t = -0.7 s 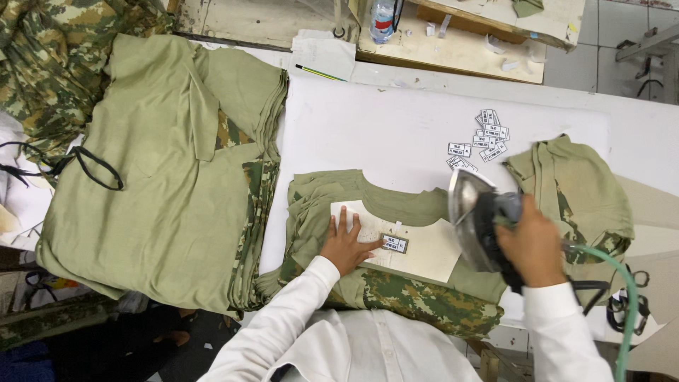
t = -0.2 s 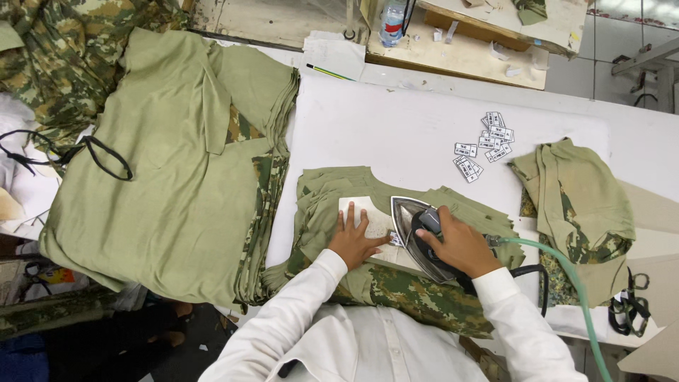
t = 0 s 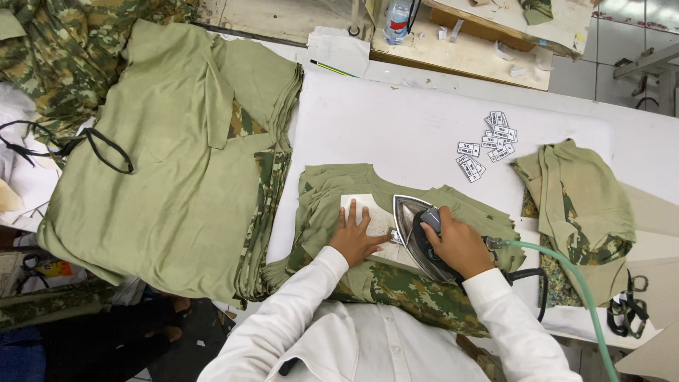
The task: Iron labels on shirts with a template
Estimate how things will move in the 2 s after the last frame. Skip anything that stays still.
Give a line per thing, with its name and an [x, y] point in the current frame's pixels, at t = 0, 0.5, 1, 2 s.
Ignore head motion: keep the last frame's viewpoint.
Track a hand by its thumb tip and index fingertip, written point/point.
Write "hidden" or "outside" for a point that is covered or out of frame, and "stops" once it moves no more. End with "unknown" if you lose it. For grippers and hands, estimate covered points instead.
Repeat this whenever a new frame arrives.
steam iron with green hose: [426, 237] [415, 226] [411, 235] [571, 219]
left hand: [383, 249]/[393, 233] [381, 248]/[378, 224] [373, 227]/[365, 205] [347, 164]/[323, 144]
right hand: [426, 226]/[441, 221] [416, 203]/[434, 201] [414, 219]/[432, 216] [591, 188]/[614, 203]

